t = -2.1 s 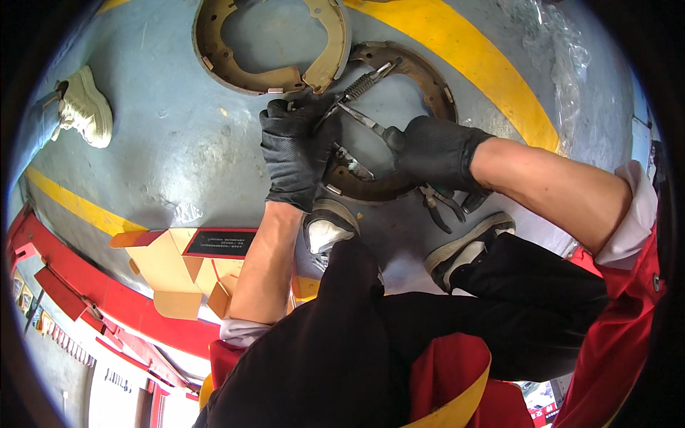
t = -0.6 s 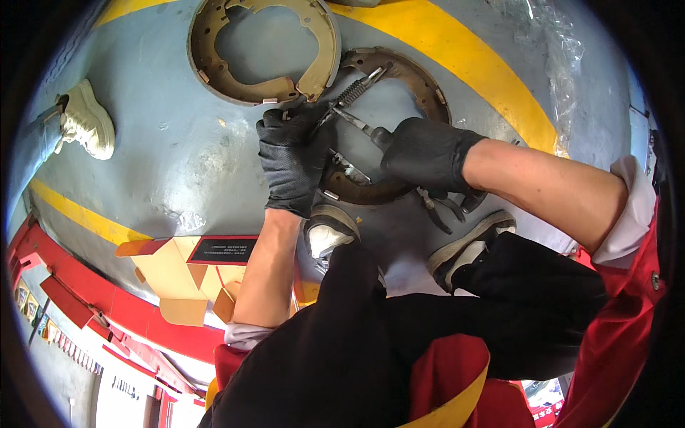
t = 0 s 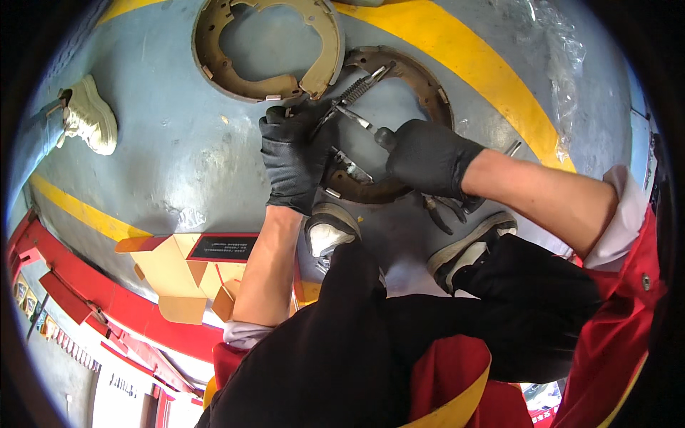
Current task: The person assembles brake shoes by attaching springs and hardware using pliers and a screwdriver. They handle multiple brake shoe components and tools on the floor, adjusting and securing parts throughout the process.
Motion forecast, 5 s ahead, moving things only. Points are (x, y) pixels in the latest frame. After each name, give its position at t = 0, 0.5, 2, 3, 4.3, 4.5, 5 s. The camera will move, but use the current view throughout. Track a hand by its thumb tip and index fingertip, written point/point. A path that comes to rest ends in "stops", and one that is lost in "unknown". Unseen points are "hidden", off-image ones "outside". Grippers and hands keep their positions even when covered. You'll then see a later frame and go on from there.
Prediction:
right hand: (394, 167)/(396, 165) (397, 172)/(397, 157) (394, 176)/(395, 164) (387, 169)/(385, 160) (393, 173)/(384, 147) (395, 180)/(387, 164) (397, 173)/(404, 169)

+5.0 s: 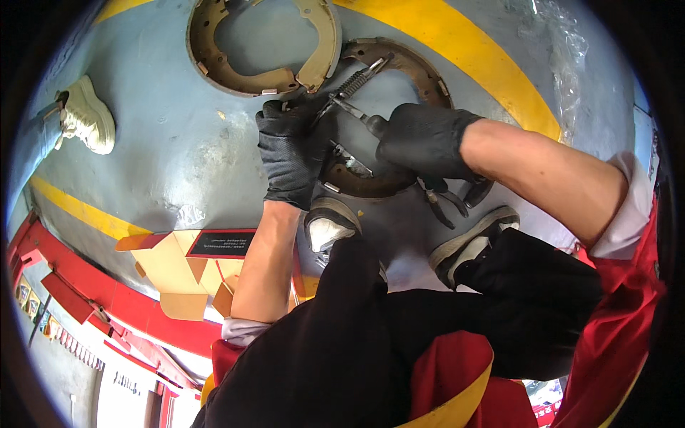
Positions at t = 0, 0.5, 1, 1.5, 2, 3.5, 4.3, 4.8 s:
green-handled needle-nose pliers: (366, 119) (373, 121) (360, 121) (366, 120) (364, 119) (373, 127) (376, 132) (493, 103)
right hand: (399, 166)/(407, 162) (402, 171)/(406, 167) (396, 172)/(400, 169) (402, 172)/(407, 168) (392, 162)/(401, 163) (391, 172)/(395, 163) (386, 168)/(398, 160) (492, 125)/(492, 119)

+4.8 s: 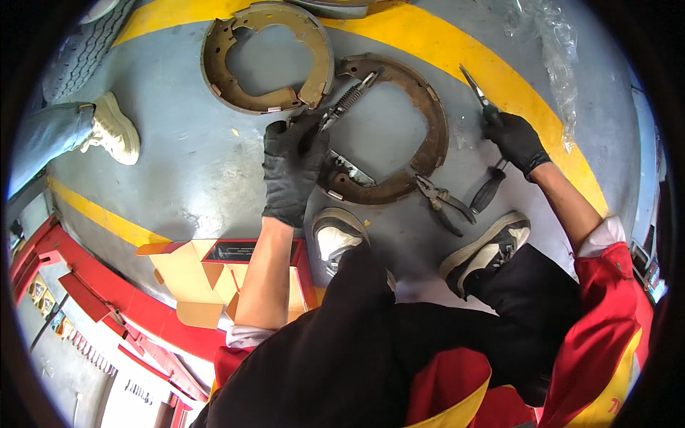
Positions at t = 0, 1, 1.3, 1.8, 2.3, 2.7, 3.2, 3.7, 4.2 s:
dark brake shoe assembly with spring: (350, 98) (375, 105) (385, 96) (359, 99) (376, 102) (357, 102) (349, 107) (350, 108) (356, 111)
green-handled needle-nose pliers: (486, 105) hidden hidden (482, 120) stops
black-handled combination pliers: (440, 200) (440, 200) (440, 200) (440, 200) (435, 198) (427, 189) (424, 187) (426, 188) (452, 212)
left hand: (324, 138)/(320, 120) (342, 181)/(326, 150) (362, 176)/(337, 131) (324, 184)/(316, 137) (351, 184)/(319, 136) (338, 177)/(320, 140) (335, 177)/(316, 140) (324, 163)/(323, 140) (329, 183)/(333, 148)
right hand: (488, 126)/(488, 121) (442, 105)/(436, 85) (451, 94)/(440, 71) (447, 195)/(462, 178) (437, 215)/(451, 198) (428, 209)/(438, 200) (425, 206)/(434, 199) (427, 211)/(437, 202) (451, 214)/(456, 225)

